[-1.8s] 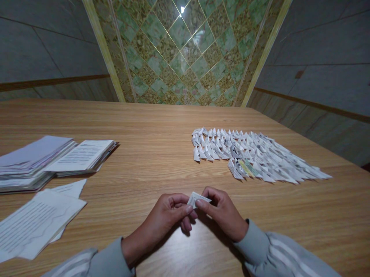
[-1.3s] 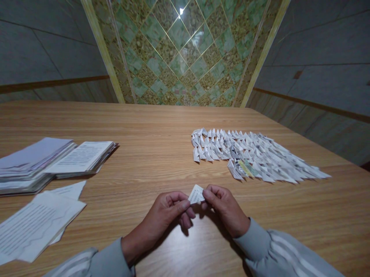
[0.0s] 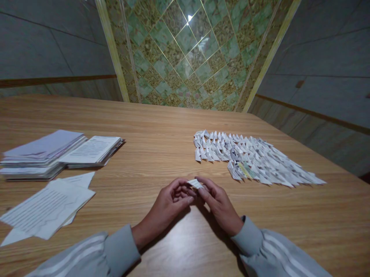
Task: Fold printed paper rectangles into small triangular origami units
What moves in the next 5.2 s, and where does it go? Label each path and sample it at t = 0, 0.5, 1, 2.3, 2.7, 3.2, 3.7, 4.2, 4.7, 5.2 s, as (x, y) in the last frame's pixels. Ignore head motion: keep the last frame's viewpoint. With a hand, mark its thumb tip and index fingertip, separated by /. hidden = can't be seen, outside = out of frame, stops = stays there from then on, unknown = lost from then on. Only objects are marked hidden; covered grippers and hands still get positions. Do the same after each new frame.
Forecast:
small folded printed paper: (195, 184) (192, 190) (191, 194) (193, 196) (193, 199) (192, 197) (190, 201) stops
left hand: (195, 197)/(192, 189) (194, 193)/(191, 189) (192, 190)/(192, 190) (193, 197)/(193, 193) (190, 198)/(193, 195) (193, 204)/(199, 194) (185, 204)/(191, 198) (182, 201)/(193, 206) (186, 201)/(193, 197) (193, 199)/(189, 200)
right hand: (199, 188)/(193, 180) (192, 197)/(186, 191) (194, 198)/(189, 192) (193, 202)/(192, 193) (196, 201)/(192, 193) (195, 204)/(187, 193) (198, 203)/(187, 200) (193, 199)/(196, 195) (194, 201)/(196, 190) (194, 201)/(195, 192)

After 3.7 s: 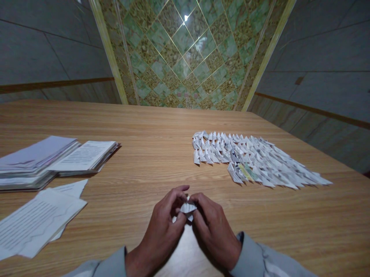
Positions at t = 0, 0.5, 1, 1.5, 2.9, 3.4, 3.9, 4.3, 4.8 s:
small folded printed paper: (188, 209) (188, 210) (189, 209) (187, 207) (191, 215) (191, 211) (194, 212) (194, 218) (195, 214)
left hand: (183, 212)/(189, 205) (179, 210)/(191, 215) (184, 209)/(191, 205) (191, 207)/(187, 208) (192, 207)/(189, 216) (195, 209)/(190, 214) (197, 209)/(194, 215) (196, 213)/(193, 224) (194, 209)/(192, 220)
right hand: (196, 212)/(185, 209) (191, 208)/(195, 203) (192, 210)/(195, 197) (191, 210)/(193, 199) (194, 204)/(197, 214) (196, 203)/(199, 213) (196, 201)/(200, 213) (194, 205)/(196, 215) (198, 201)/(199, 212)

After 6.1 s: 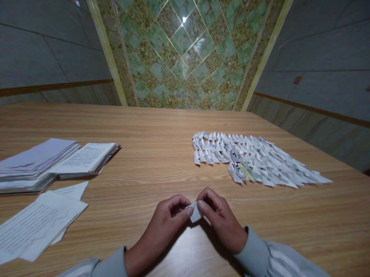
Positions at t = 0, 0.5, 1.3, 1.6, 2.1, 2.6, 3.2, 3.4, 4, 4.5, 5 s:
small folded printed paper: (194, 212) (194, 215) (193, 209) (193, 216) (192, 217) (193, 215) (193, 213) (193, 215) (192, 200) stops
left hand: (196, 208)/(193, 215) (195, 211)/(194, 218) (192, 207)/(190, 212) (195, 212)/(192, 221) (194, 210)/(191, 219) (194, 209)/(195, 217) (193, 207)/(195, 214) (193, 207)/(193, 215) (179, 190)/(178, 196) (178, 193)/(176, 197) (180, 194)/(178, 200)
right hand: (198, 202)/(201, 212) (197, 203)/(200, 213) (197, 204)/(200, 213) (196, 211)/(199, 218) (195, 211)/(196, 215) (194, 206)/(196, 212) (195, 205)/(195, 212) (193, 206)/(193, 212) (207, 193)/(206, 198) (205, 213)/(195, 206) (197, 206)/(201, 213)

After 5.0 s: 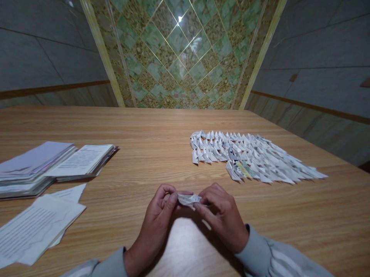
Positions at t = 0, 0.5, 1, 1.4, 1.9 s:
left hand: (177, 193)/(176, 199) (192, 204)/(181, 196) (187, 203)/(181, 203) (184, 197)/(179, 197) (183, 194)/(178, 197)
right hand: (195, 205)/(199, 212) (194, 205)/(199, 209) (193, 206)/(196, 208) (196, 199)/(201, 210) (204, 199)/(201, 212)

